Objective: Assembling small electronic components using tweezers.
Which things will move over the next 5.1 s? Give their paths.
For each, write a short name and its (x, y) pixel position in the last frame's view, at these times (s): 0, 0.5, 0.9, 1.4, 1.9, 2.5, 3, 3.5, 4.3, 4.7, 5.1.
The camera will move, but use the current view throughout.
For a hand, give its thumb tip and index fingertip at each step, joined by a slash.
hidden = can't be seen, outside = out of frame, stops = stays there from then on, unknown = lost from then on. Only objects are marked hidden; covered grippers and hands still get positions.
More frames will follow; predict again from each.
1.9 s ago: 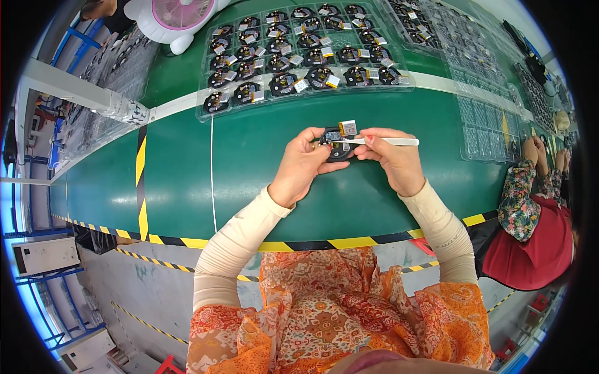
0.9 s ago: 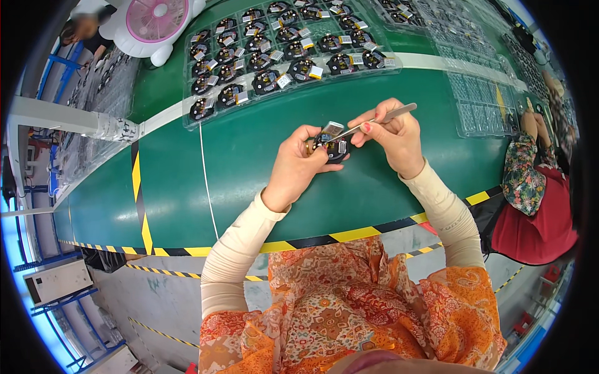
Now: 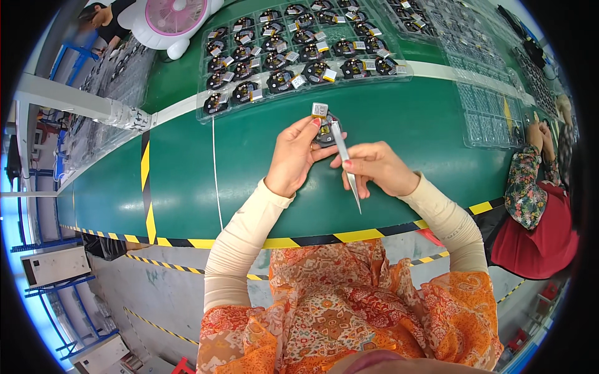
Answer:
metal tweezers: (346, 166) (343, 170) (366, 143) (375, 133) (374, 132) (391, 115) (354, 125) (347, 132) (356, 138) (361, 143) (361, 137)
round black electronic module with battery: (325, 130) (335, 133) (311, 121) (316, 37) (325, 30) (330, 30) (335, 31) stops
round black electronic module with battery: (364, 28) (364, 28) (364, 28) (364, 28) (364, 28) (353, 16) (342, 135) (325, 140) (331, 144) (336, 148) (336, 145)
left hand: (316, 120)/(330, 118) (318, 121)/(339, 126) (321, 128)/(311, 109) (326, 43)/(322, 24) (321, 34)/(331, 31) (344, 11)/(337, 7) (331, 129)/(324, 117) (322, 135)/(317, 133) (327, 143)/(325, 143) (330, 144)/(324, 137) (328, 142)/(327, 136)
right hand: (346, 162)/(334, 168) (341, 165)/(333, 171) (363, 136)/(353, 144) (376, 129)/(365, 133) (372, 127)/(373, 143) (391, 114)/(380, 111) (347, 133)/(340, 132) (337, 141)/(330, 140) (346, 145)/(345, 150) (349, 147)/(352, 154) (348, 144)/(339, 129)

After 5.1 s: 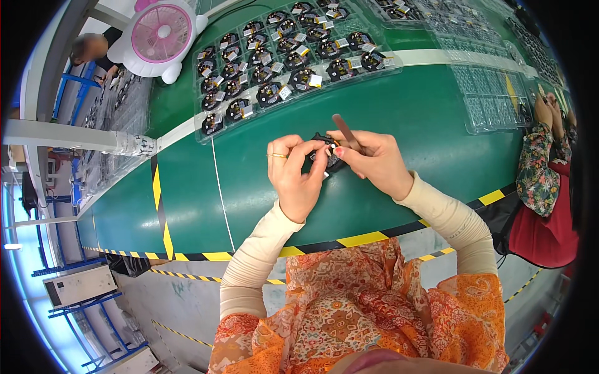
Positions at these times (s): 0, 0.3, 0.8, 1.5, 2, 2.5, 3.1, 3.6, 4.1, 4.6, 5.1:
metal tweezers: (353, 140) (352, 142) (353, 148) (345, 150) (358, 127) (358, 135) (355, 138) (356, 146) (357, 137) (357, 133) (360, 133)
round black electronic module with battery: (326, 153) (326, 154) (327, 158) (327, 149) (328, 146) (320, 142) stops
left hand: (321, 150)/(317, 145) (322, 152)/(318, 147) (327, 151)/(319, 141) (320, 145)/(327, 130) stops
right hand: (340, 150)/(330, 136) (341, 150)/(332, 146) (342, 155)/(332, 144) (342, 159)/(337, 150) (347, 129)/(348, 124) (353, 130)/(340, 125) (350, 136)/(339, 131) (349, 147)/(339, 139) (352, 136)/(342, 132) (354, 129)/(343, 125) (356, 128)/(346, 124)

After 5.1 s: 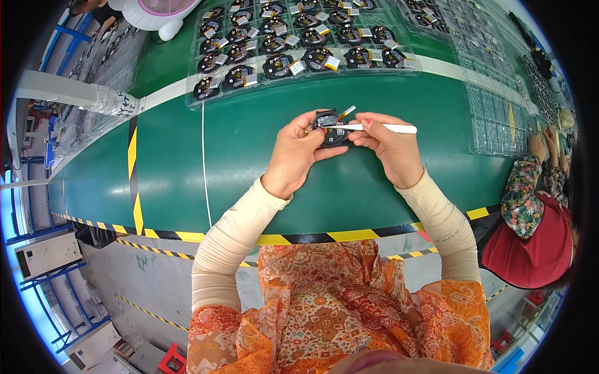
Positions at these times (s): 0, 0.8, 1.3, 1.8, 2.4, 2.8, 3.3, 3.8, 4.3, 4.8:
metal tweezers: (371, 127) (377, 127) (377, 124) (379, 119) (341, 168) (345, 160) (382, 141) (372, 143) (373, 144) (426, 111)
round black electronic module with battery: (329, 128) (334, 134) (334, 134) (332, 130) (332, 126) (313, 121) (328, 104) (363, 18) (371, 18) (371, 18)
round black electronic module with battery: (364, 4) (364, 4) (364, 4) (364, 4) (364, 4) (364, 4) (364, 4) (364, 4) (355, 4) (373, 53)
left hand: (324, 131)/(334, 116) (328, 137)/(340, 120) (329, 135)/(341, 121) (321, 119)/(337, 114) (314, 114)/(335, 115) (307, 110)/(305, 96) (314, 122)/(317, 102) (347, 14)/(363, 10) (356, 6)/(340, 2) (354, 50)/(369, 39)
right hand: (369, 121)/(357, 115) (373, 119)/(363, 115) (374, 118)/(366, 111) (380, 112)/(372, 102) (337, 160)/(329, 167) (340, 155)/(334, 163) (381, 142)/(373, 136) (370, 147)/(367, 142) (372, 145)/(369, 142) (412, 110)/(409, 98)

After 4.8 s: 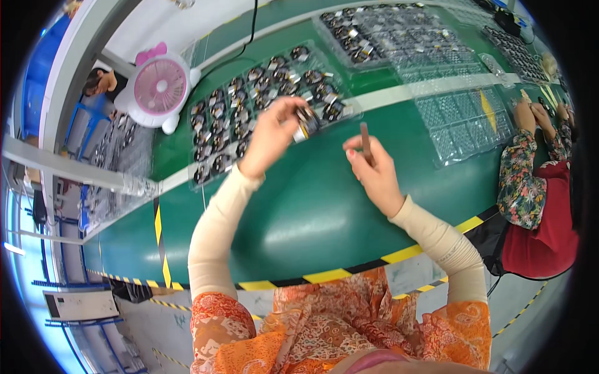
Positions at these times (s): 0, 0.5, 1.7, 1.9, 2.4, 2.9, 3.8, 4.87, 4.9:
metal tweezers: (367, 150) (303, 179) (306, 192) (309, 192) (305, 196) (307, 199) (325, 173) (314, 193) (313, 194)
round black electronic module with battery: (305, 118) (283, 196) (284, 202) (284, 204) (289, 213) (290, 206) (296, 200) (285, 194) (285, 194)
left hand: (294, 119)/(303, 104) (279, 188)/(273, 182) (284, 201)/(278, 199) (282, 196)/(274, 184) (293, 208)/(286, 192) (287, 202)/(288, 192) (288, 197)/(295, 185) (280, 193)/(287, 185) (280, 194)/(287, 185)
right hand: (351, 155)/(347, 144) (294, 190)/(289, 185) (298, 203)/(292, 194) (301, 203)/(296, 197) (301, 205)/(294, 198) (302, 204)/(297, 183) (319, 175)/(315, 172) (310, 191)/(302, 185) (309, 194)/(301, 187)

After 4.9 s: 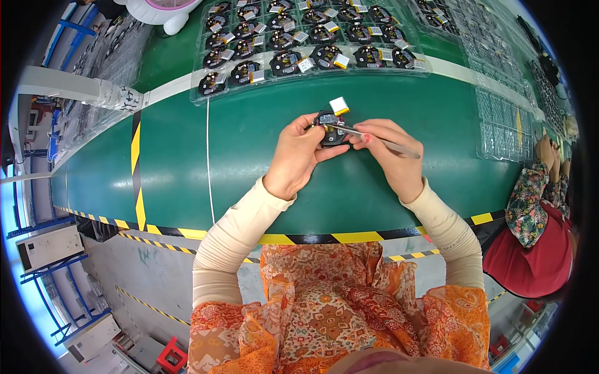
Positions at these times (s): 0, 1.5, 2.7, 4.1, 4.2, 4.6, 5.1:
metal tweezers: (373, 139) (378, 132) (385, 129) (390, 125) (389, 124) (389, 124) (385, 129)
round black electronic module with battery: (330, 129) (340, 130) (344, 135) (347, 139) (344, 138) (347, 142) (340, 131)
left hand: (323, 127)/(330, 119) (330, 132)/(334, 118) (338, 137)/(340, 121) (336, 127)/(342, 126) (330, 117)/(342, 125) (334, 121)/(345, 128) (321, 109)/(344, 117)
right hand: (368, 137)/(359, 127) (378, 126)/(367, 119) (384, 123)/(372, 117) (383, 126)/(376, 119) (384, 123)/(379, 116) (387, 123)/(381, 115) (387, 128)/(378, 117)

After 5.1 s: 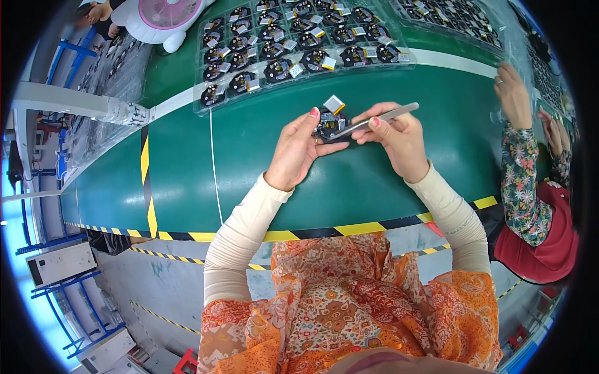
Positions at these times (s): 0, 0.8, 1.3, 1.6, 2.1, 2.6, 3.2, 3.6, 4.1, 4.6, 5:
metal tweezers: (374, 121) (376, 114) (378, 112) (348, 158) (345, 158) (375, 134) (367, 145) (365, 141) (362, 135) (367, 127) (382, 102)
round black electronic module with battery: (332, 127) (336, 123) (330, 121) (326, 122) (335, 123) (315, 134) outside outside outside stops
round black electronic module with battery: (327, 5) (327, 5) (327, 5) (327, 5) (327, 5) (327, 5) (327, 5) (327, 5) (327, 5) outside (343, 114)
left hand: (312, 108)/(335, 114) (318, 111)/(342, 112) (316, 111)/(334, 111) (316, 112)/(333, 110) (315, 108)/(338, 111) (321, 142)/(315, 115) (362, 8)/(353, 2) (338, 0)/outside (309, 6)/(301, 2) outside (337, 119)/(339, 99)
right hand: (375, 119)/(366, 110) (382, 110)/(372, 102) (385, 106)/(375, 94) (348, 150)/(335, 153) (342, 153)/(333, 160) (374, 135)/(366, 134) (366, 150)/(363, 146) (364, 147)/(363, 142) (361, 140)/(364, 141) (365, 132)/(360, 129) (371, 107)/(360, 98)

